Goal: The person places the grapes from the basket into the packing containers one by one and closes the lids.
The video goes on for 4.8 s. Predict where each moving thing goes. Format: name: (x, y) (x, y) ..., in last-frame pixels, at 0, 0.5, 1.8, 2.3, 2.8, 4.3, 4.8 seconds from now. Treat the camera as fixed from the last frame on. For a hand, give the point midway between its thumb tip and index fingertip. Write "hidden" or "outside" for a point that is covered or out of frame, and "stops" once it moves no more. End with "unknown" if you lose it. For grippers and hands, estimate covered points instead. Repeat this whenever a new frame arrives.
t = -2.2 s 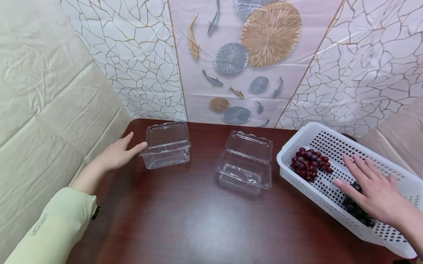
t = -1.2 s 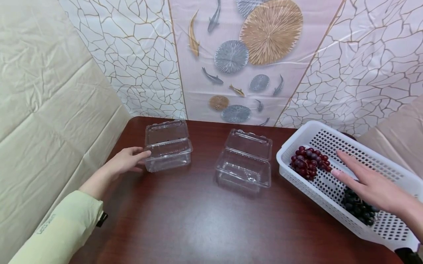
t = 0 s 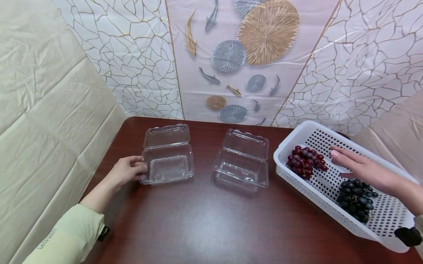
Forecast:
bunch of red grapes: (305, 161) (305, 161) (305, 161) (305, 161) (300, 159) (309, 160) (312, 146)
right hand: (336, 151) (330, 155) (313, 161) (309, 161) (303, 163) (313, 163) unknown

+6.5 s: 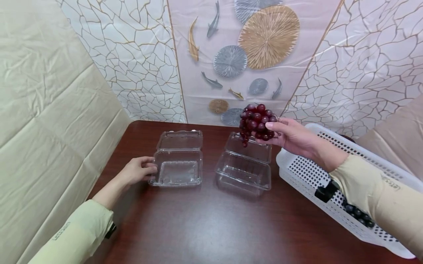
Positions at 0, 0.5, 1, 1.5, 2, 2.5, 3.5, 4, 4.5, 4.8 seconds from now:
bunch of red grapes: (256, 123) (224, 133) (200, 146) (191, 157) (192, 161) (187, 161) (173, 167) stops
right hand: (263, 123) (230, 131) (206, 144) (197, 154) (197, 159) (192, 161) (180, 166) (181, 169) stops

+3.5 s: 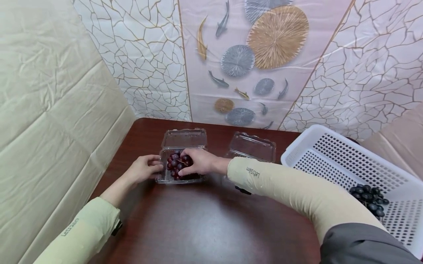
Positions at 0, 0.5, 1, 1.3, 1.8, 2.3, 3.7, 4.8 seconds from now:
bunch of red grapes: (178, 164) (179, 165) (178, 165) (178, 166) (177, 166) (187, 161) stops
right hand: (185, 164) (186, 167) (184, 166) (185, 168) (184, 168) (193, 153) (210, 134) (214, 125)

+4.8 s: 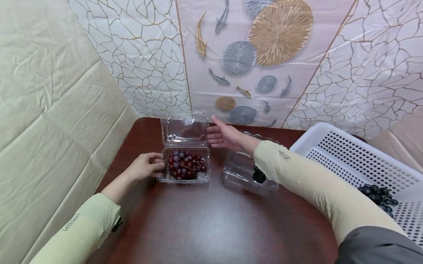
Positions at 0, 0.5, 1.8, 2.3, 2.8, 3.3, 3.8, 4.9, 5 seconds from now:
clear plastic clamshell container: (185, 155) (183, 156) (183, 163) stops
left hand: (169, 160) (168, 160) (162, 157) (163, 168) stops
right hand: (215, 124) (210, 128) (206, 161) (206, 163) (206, 158) (209, 159) (212, 181) (205, 181) (204, 181)

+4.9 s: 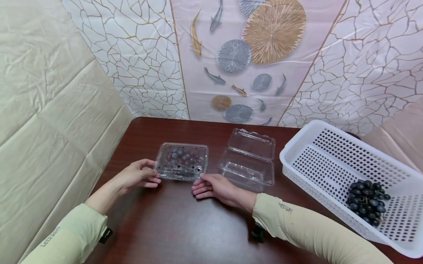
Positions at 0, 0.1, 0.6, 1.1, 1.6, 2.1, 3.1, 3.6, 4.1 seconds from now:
clear plastic clamshell container: (248, 160) (248, 160) (248, 160) (248, 160) (248, 160) (248, 160) (250, 161) (251, 165) (251, 170)
left hand: (163, 168) (162, 168) (160, 167) (158, 164) (161, 148) (196, 144) (228, 161) (229, 171) (228, 179)
right hand: (201, 180) (201, 180) (199, 179) (197, 181) (201, 189) (215, 182) (274, 142) (301, 138) (324, 139)

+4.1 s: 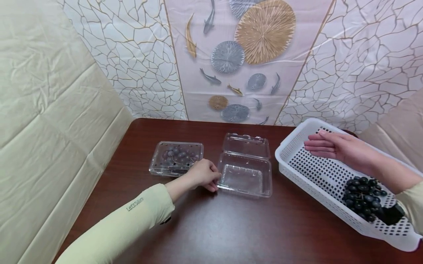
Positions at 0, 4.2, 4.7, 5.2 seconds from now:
bunch of black grapes: (363, 197) (346, 194) (343, 194) (340, 193)
left hand: (224, 177) (222, 185) stops
right hand: (317, 136) (344, 176) unknown

